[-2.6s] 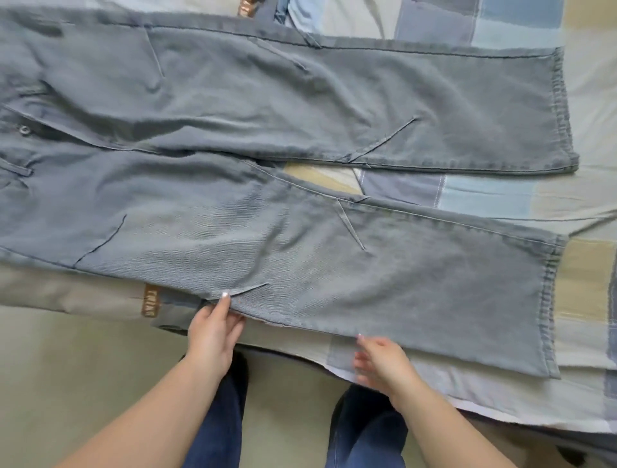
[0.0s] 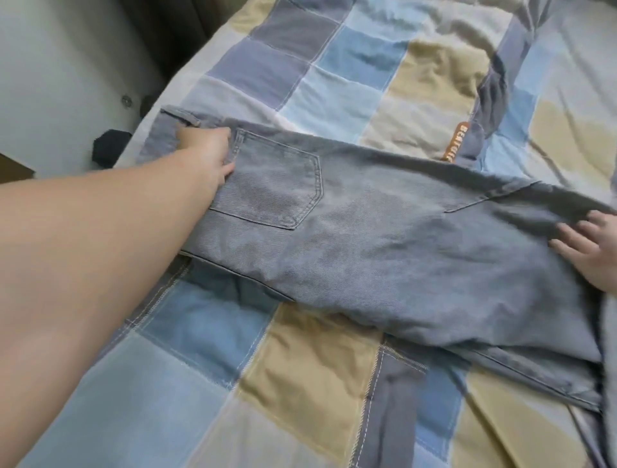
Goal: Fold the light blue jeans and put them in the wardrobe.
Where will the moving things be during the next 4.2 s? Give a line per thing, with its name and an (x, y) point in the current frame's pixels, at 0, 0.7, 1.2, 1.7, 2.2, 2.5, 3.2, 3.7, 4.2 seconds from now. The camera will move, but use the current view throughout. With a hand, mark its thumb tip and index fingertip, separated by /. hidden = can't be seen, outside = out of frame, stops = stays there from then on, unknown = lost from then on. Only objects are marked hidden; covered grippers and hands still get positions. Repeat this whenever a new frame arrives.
light blue jeans: (395, 246) (497, 277) (598, 315) (582, 297) (569, 296) (546, 287) (548, 316) (524, 308) (552, 303)
left hand: (227, 130)/(203, 126) (606, 384)/(580, 363) outside outside (588, 357)/(599, 327) (571, 324)/(576, 308) (484, 366)/(493, 362) (600, 455)/(582, 380) outside
right hand: (583, 226)/(590, 223) outside outside outside outside outside outside outside outside

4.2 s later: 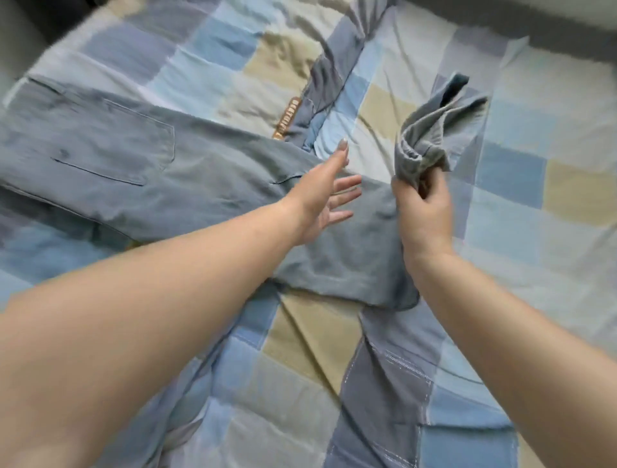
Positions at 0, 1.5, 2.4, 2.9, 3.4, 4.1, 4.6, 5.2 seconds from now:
light blue jeans: (251, 193) (137, 165) (81, 130) (44, 106) (45, 139) (60, 136) (75, 154) (58, 206)
left hand: (346, 144)/(356, 158) (109, 183)/(99, 153) (148, 149)/(169, 148) outside outside (42, 153)/(60, 127) (37, 147)/(13, 106) (28, 213)/(9, 150)
right hand: (394, 174)/(401, 163) (148, 248)/(164, 213) (169, 148)/(177, 130) outside (64, 85)/(92, 57) (28, 230)/(56, 202) (119, 188)/(152, 153) (94, 222)/(111, 171)

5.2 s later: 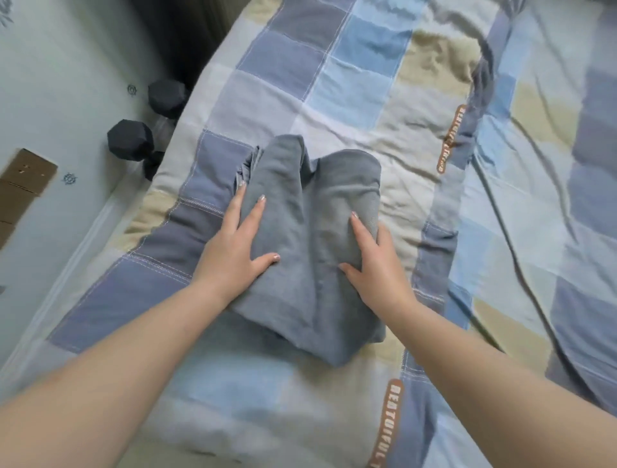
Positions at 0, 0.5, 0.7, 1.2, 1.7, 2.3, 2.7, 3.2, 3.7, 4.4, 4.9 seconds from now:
light blue jeans: (308, 246) outside hidden hidden hidden hidden hidden hidden hidden hidden hidden
left hand: (280, 254)/(260, 193) outside unknown
right hand: (341, 260)/(354, 209) outside unknown

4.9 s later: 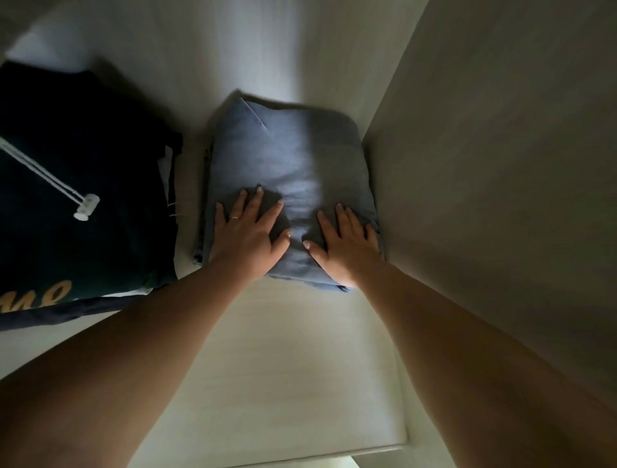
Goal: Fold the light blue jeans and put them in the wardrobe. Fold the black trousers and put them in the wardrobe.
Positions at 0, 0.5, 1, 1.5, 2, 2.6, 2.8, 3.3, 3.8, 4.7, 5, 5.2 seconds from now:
light blue jeans: (289, 188) (284, 237) (191, 429) (191, 429) (191, 429) (191, 429) (191, 429) (191, 429) hidden hidden hidden hidden
left hand: (287, 230)/(278, 198) (229, 326)/(221, 298) unknown
right hand: (307, 239)/(321, 207) (266, 308)/(283, 269) outside unknown

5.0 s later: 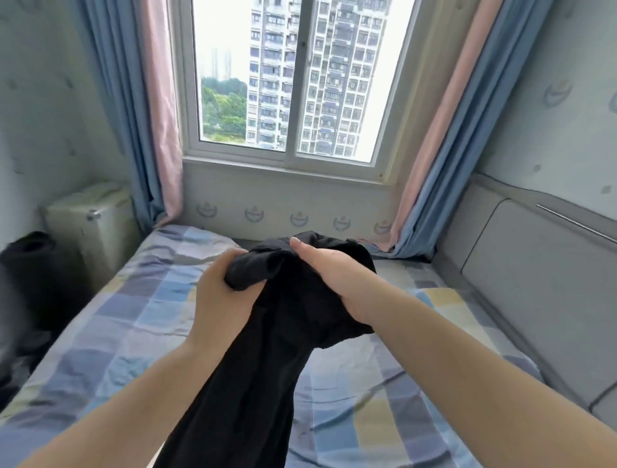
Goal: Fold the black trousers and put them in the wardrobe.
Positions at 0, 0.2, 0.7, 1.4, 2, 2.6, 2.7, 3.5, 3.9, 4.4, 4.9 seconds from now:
black trousers: (270, 333) (273, 312) (280, 287) (293, 287) (424, 221) (343, 253) (315, 273) (163, 391) (166, 409) (179, 421) (179, 421)
left hand: (268, 271)/(263, 267) (266, 224)/(258, 223) (225, 175)/(216, 180) (233, 186)/(230, 184) (375, 154)/(370, 159) (268, 265)/(256, 271) (232, 293)/(220, 299) outside outside (127, 405)/(131, 402) (252, 444)/(252, 447)
right hand: (281, 242)/(283, 267) (304, 282)/(302, 275) (381, 252)/(384, 214) (372, 202)/(387, 207) (541, 88)/(529, 92) (332, 138)/(326, 138) (295, 165)/(290, 166) (89, 300)/(86, 302) (91, 350)/(81, 346) (189, 386)/(187, 380) (300, 435)/(304, 425)

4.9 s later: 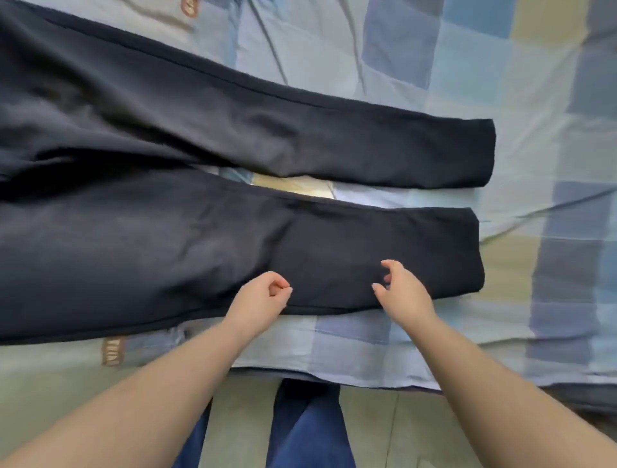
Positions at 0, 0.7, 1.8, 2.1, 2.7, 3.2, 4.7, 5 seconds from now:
black trousers: (174, 174) (247, 198) (261, 239) (251, 226) (229, 182) (250, 195) (160, 146) (174, 158)
left hand: (287, 287)/(287, 291) (338, 295)/(338, 300) (354, 347)/(355, 370) (328, 237)/(328, 240) (262, 154)/(233, 158) (256, 180)/(250, 179) outside (204, 145)/(200, 108)
right hand: (375, 283)/(383, 261) (452, 271)/(452, 281) (470, 325)/(484, 316) (457, 229)/(476, 214) (477, 163)/(475, 170) (478, 187)/(493, 190) (293, 63)/(308, 51) (235, 128)/(256, 92)

